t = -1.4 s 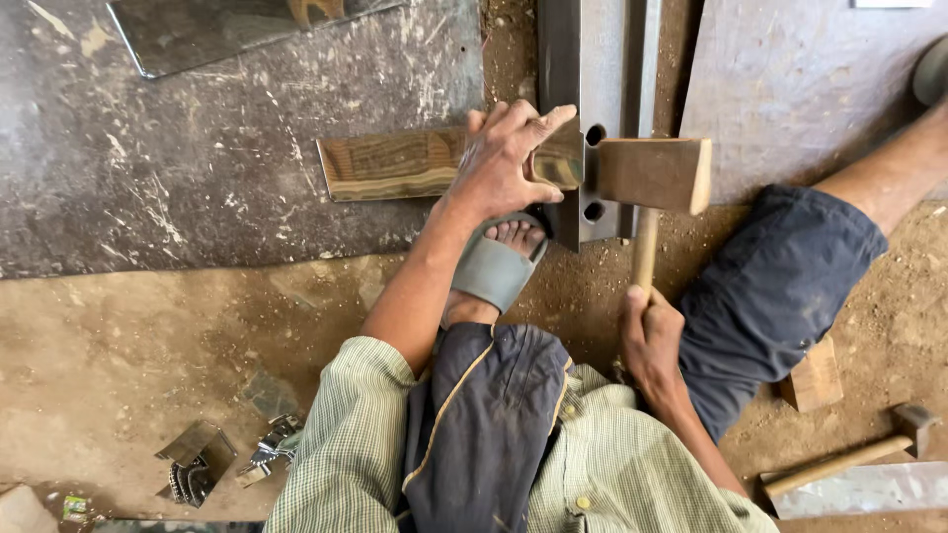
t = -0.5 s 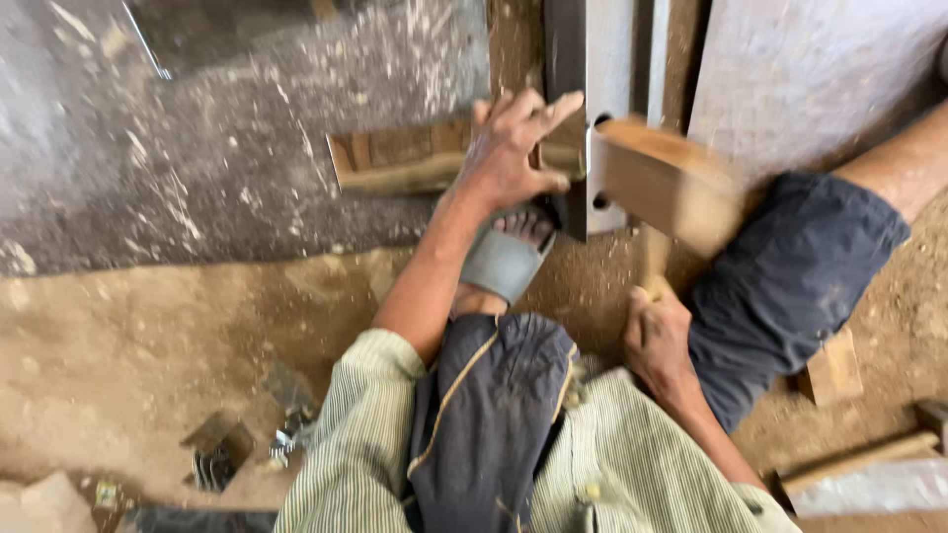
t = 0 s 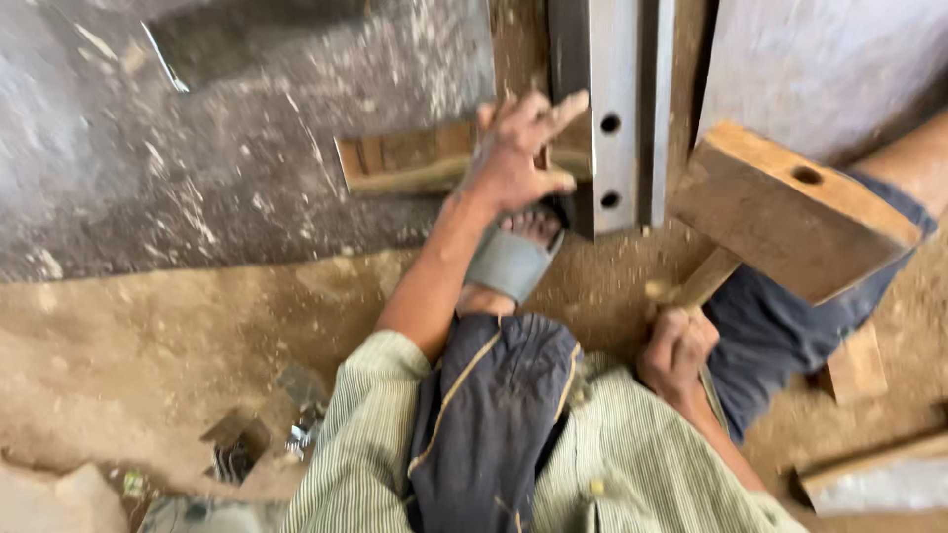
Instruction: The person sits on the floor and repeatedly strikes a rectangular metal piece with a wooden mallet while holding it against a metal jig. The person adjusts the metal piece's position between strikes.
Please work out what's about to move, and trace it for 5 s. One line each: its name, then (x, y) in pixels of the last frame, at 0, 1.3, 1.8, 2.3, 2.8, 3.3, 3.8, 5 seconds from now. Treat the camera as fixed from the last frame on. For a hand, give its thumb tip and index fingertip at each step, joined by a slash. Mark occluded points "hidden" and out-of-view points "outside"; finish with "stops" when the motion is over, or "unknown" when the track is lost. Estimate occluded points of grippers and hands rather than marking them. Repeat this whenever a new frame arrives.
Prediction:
wooden mallet with block head: (785, 219) (783, 159) (753, 138) (661, 167) (677, 162) (629, 151) (692, 232) outside
shiny rectangular metal piece: (459, 155) (461, 157) (462, 158) (464, 153) (457, 156) (459, 155) (497, 165) outside
left hand: (570, 193)/(584, 101) (567, 198)/(581, 105) (569, 191)/(581, 92) (579, 198)/(575, 100) (570, 190)/(566, 98) (571, 189)/(570, 98) (656, 176)/(671, 77) (924, 41)/outside
right hand: (668, 303)/(662, 303) (699, 266)/(665, 293) (692, 258)/(667, 287) (654, 274)/(662, 293) (655, 285)/(644, 301) (643, 292)/(640, 301) (742, 335)/(746, 336) outside

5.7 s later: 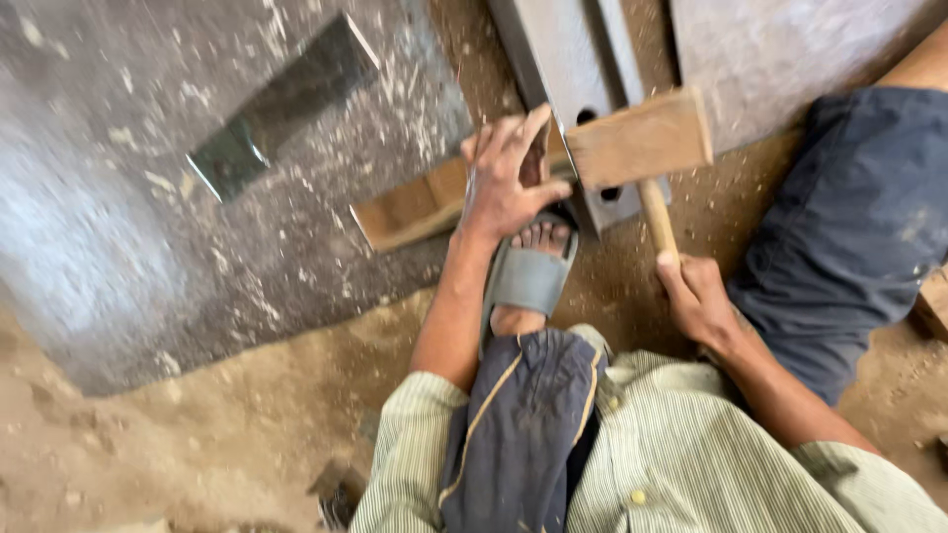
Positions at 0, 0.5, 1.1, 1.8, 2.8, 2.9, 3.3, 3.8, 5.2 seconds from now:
wooden mallet with block head: (638, 144) (720, 104) (648, 113) (646, 1) (671, 67) (661, 77) (640, 130) (718, 95) (628, 28)
shiny rectangular metal piece: (459, 190) (462, 193) (459, 192) (513, 50) (521, 60) (512, 55) (496, 31) (491, 15) (503, 59)
left hand: (569, 198)/(545, 110) (575, 191)/(551, 106) (573, 197)/(555, 116) (486, 57)/(476, 48) (598, 79)/(500, 6) (572, 72)/outside (542, 37)/outside (540, 31)/outside (578, 101)/(503, 31)
right hand: (662, 257)/(666, 289) (690, 238)/(682, 273) (680, 248)/(686, 282) (637, 163)/(632, 169) (645, 228)/(664, 238) (649, 237)/(669, 250) (664, 254)/(671, 283) (690, 265)/(681, 277) (617, 206)/(637, 235)

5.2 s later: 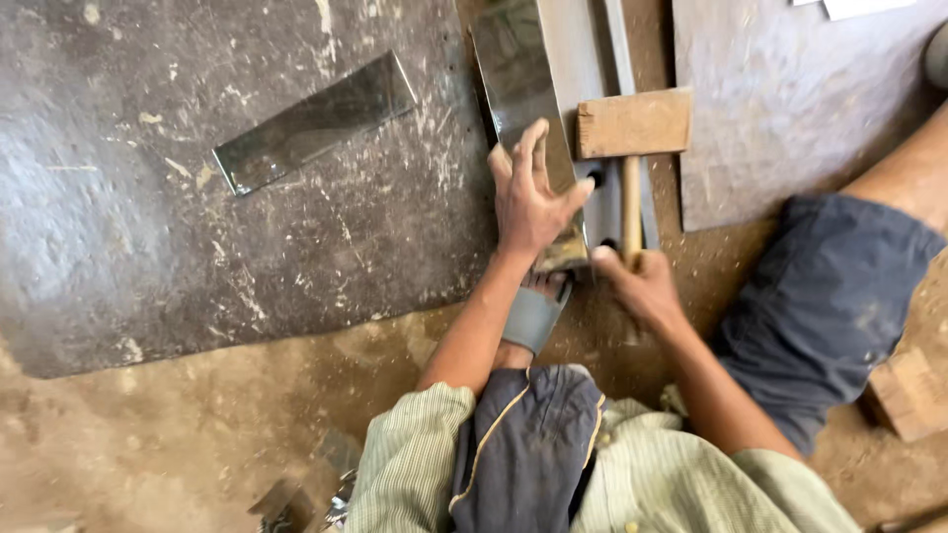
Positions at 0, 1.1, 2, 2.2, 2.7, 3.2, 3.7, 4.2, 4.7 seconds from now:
wooden mallet with block head: (633, 127) outside outside (653, 21) outside outside outside (731, 44) (665, 151)
left hand: (589, 177)/(537, 116) (575, 111)/(516, 33) (575, 109)/(517, 29) (578, 109)/(517, 28) (579, 109)/(526, 24) (580, 103)/(520, 23) (567, 105)/(517, 51) (527, 99)/(515, 63) (532, 103)/(521, 68)
right hand: (610, 266)/(624, 294) (662, 128)/(647, 171) (635, 162)/(638, 185) (653, 164)/(652, 191) (660, 131)/(642, 168) (659, 106)/(654, 131) (653, 142)/(647, 187) (660, 238)/(650, 261) (665, 297)/(660, 316)

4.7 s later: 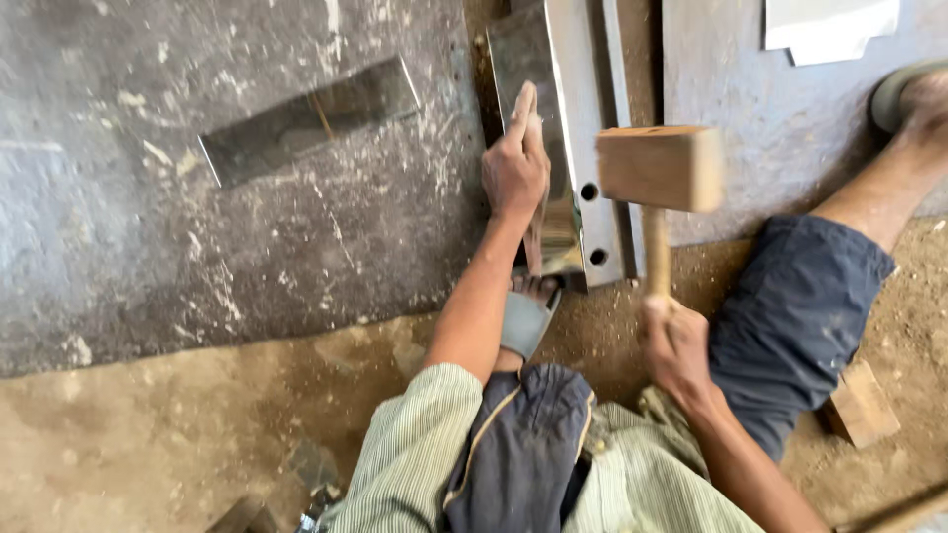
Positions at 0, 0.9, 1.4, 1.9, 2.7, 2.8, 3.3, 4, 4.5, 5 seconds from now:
wooden mallet with block head: (658, 172) (809, 221) (732, 116) (649, 50) (805, 137) (775, 156) (756, 183) (795, 151) (707, 138) (673, 119)
shiny rectangular metal piece: (538, 141) (543, 151) (538, 141) (537, 141) (542, 121) (548, 131) (548, 131) (556, 132) (540, 136) (550, 144)
left hand: (536, 118)/(529, 85) (546, 123)/(526, 88) (542, 117)/(528, 83) (539, 118)/(527, 86) (539, 85)/(527, 54) (542, 87)/(526, 67) (547, 78)/(535, 61) (554, 108)/(540, 79) (547, 115)/(531, 78) (547, 128)/(536, 97)
right hand: (655, 308)/(648, 327) (680, 329)/(659, 357) (665, 257)/(646, 275) (642, 192)/(635, 229) (699, 265)/(675, 274) (668, 280)/(655, 299) (683, 305)/(666, 336) (716, 278)/(687, 298) (685, 254)/(674, 280) (674, 240)/(663, 264)

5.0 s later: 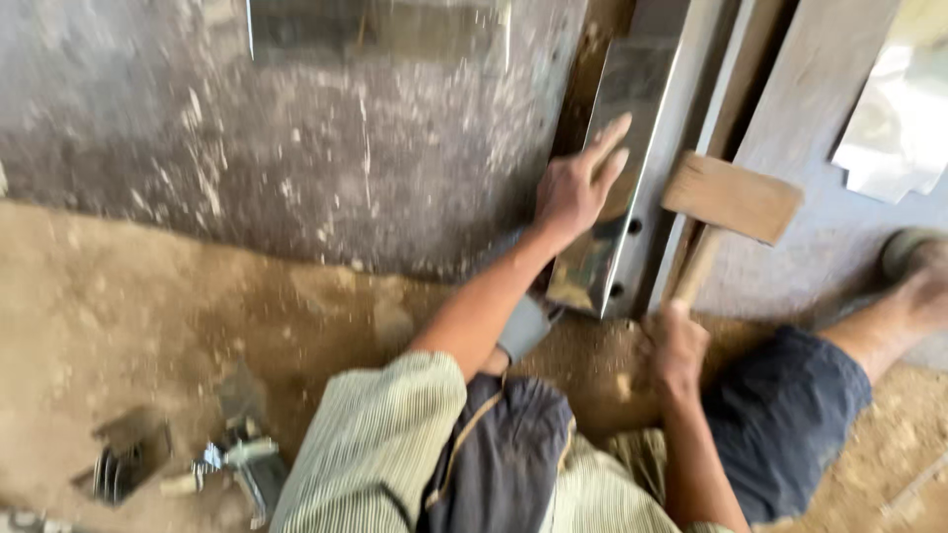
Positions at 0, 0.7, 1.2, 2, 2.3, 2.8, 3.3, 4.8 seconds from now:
wooden mallet with block head: (729, 200) (881, 207) (882, 127) (902, 332) (714, 233) (740, 337) (785, 314) (899, 280)
shiny rectangular metal piece: (612, 175) (616, 183) (610, 188) (612, 162) (617, 130) (614, 148) (616, 142) (616, 172)
left hand: (618, 159)/(618, 123) (614, 173)/(614, 142) (618, 169)/(617, 131) (605, 182)/(605, 190) (617, 131)/(610, 151) (618, 129)/(609, 144) (619, 131)/(610, 145) (606, 178)/(595, 187)
right hand: (682, 309)/(661, 326) (740, 270)/(705, 281) (755, 234)/(731, 255) (680, 293)/(667, 322) (663, 354)/(640, 380) (635, 406)/(623, 410) (651, 401)/(629, 408) (678, 368)/(663, 375)

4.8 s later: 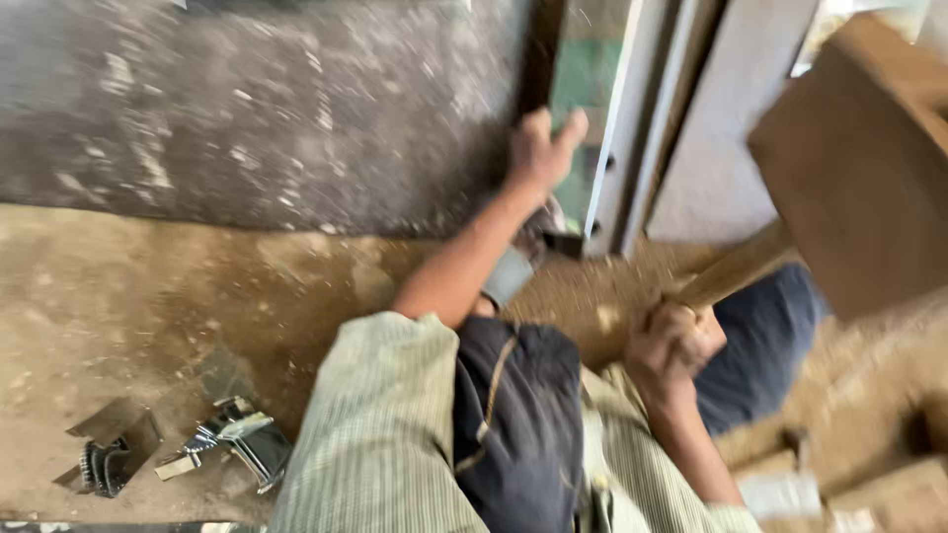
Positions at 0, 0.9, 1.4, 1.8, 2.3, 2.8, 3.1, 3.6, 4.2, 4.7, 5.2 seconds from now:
wooden mallet with block head: (859, 178) (700, 125) (675, 131) (677, 89) (762, 129) (801, 20) outside (680, 124) (661, 163) (728, 195) (704, 191)
shiny rectangular metal piece: (587, 104) (582, 111) (581, 120) (576, 135) (575, 136) (577, 136) (576, 143) (573, 146) (598, 59) stops
left hand: (577, 111)/(566, 123) (593, 60)/(570, 61) (586, 80)/(569, 82) (583, 93)/(573, 85) (582, 93)/(564, 100) (582, 93)/(559, 101) (581, 95)/(563, 100) (589, 142)/(550, 104) (616, 50)/outside (615, 42)/outside (613, 47)/outside
right hand: (660, 289)/(647, 298) (646, 276)/(628, 292) (633, 277)/(630, 296) (646, 262)/(634, 289) (647, 240)/(644, 266) (677, 220)/(657, 235) (701, 201)/(674, 229) (640, 250)/(635, 273) (624, 275)/(606, 298) (648, 294)/(622, 311) (647, 299)/(624, 306)

